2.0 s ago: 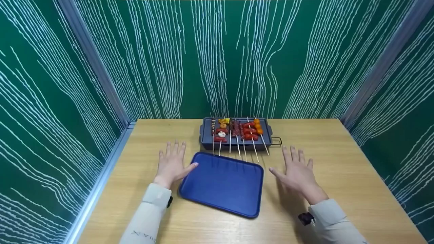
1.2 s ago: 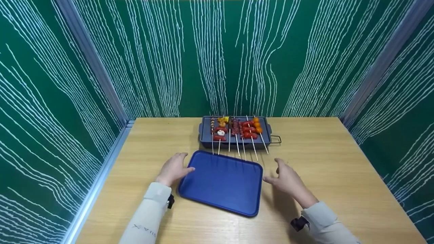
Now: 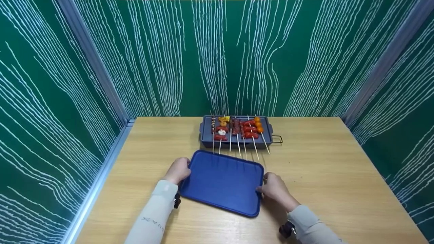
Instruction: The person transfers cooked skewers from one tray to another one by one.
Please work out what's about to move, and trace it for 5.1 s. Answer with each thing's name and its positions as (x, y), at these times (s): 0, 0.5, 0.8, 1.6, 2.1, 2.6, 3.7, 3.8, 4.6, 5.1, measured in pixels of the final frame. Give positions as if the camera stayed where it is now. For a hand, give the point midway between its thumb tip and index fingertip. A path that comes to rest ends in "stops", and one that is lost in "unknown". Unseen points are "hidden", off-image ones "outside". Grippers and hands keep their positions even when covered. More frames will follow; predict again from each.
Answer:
blue plastic tray: (222, 183) (224, 183) (226, 182) (233, 181) stops
left hand: (198, 164) (197, 168) (197, 170) (201, 173) stops
right hand: (269, 184) (272, 185) (273, 183) (281, 175) (283, 172) (282, 168) (280, 143) (279, 142) stops

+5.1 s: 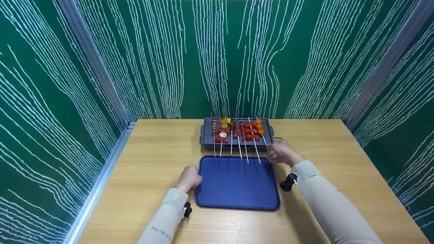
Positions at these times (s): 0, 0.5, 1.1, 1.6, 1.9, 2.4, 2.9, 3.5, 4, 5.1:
skewer of orange balls: (261, 131) (261, 131) (261, 131) (262, 131) (263, 128) (264, 126) (265, 124) (264, 125) (268, 128) (271, 143)
right hand: (277, 146) (273, 148) (273, 148) (275, 145) (275, 144) (275, 143) (276, 143) (277, 145) (278, 150) (282, 167)

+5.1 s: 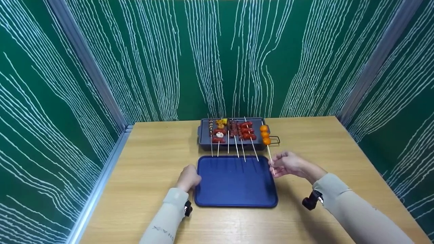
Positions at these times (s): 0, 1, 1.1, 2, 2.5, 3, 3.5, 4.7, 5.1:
skewer of orange balls: (267, 141) (266, 161) (266, 164) (265, 174) stops
right hand: (279, 164) (280, 186) (281, 188) (280, 197) (278, 192) (278, 194) (279, 193) (276, 163) (275, 154)

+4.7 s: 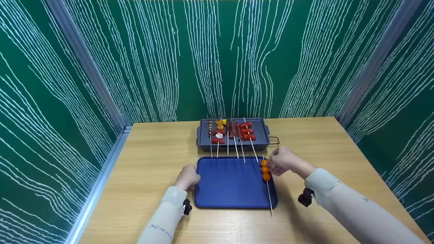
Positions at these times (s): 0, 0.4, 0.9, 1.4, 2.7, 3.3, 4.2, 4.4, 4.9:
right hand: (276, 164) (275, 155) (273, 152) (269, 151) (257, 150) (259, 148) (261, 145) stops

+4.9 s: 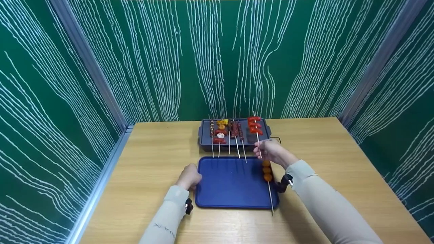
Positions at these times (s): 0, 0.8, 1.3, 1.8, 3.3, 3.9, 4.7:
skewer of red sausages: (256, 131) (259, 130) (261, 132) (263, 136) (261, 164) (260, 174) (257, 176)
right hand: (265, 145) (268, 146) (270, 148) (272, 153) (274, 186) (273, 195) (268, 195)

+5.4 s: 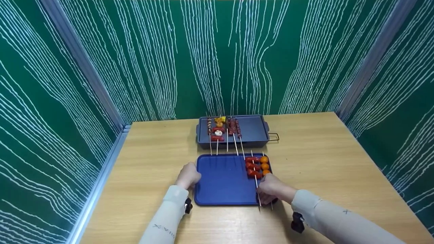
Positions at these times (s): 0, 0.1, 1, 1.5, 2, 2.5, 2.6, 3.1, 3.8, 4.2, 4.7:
right hand: (267, 192) (267, 192) (268, 177) (264, 167) (260, 156) (258, 148) (257, 147) (256, 145) (251, 147) stops

